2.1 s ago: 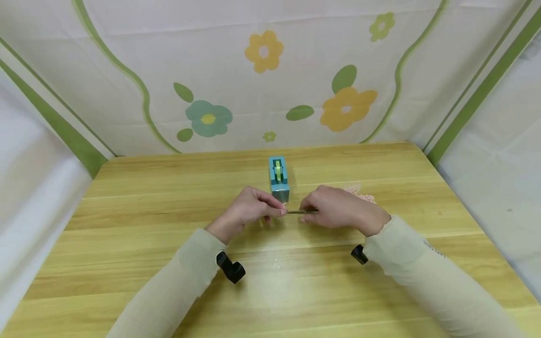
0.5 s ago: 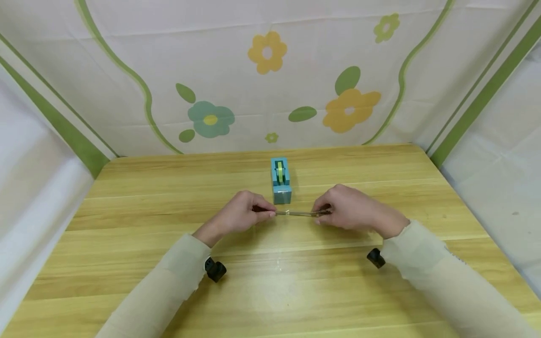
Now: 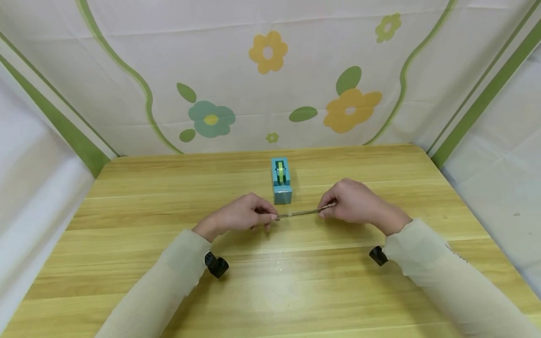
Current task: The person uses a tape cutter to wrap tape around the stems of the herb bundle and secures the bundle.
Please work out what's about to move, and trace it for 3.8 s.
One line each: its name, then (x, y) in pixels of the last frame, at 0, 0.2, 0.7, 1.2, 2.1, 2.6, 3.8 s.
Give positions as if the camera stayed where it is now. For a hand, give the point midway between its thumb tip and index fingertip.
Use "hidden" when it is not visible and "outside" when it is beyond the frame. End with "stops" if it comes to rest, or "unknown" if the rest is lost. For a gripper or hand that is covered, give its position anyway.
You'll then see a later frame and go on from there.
left hand: (277, 220) (274, 218) (275, 216) (274, 218) (270, 215) (269, 213) (268, 210)

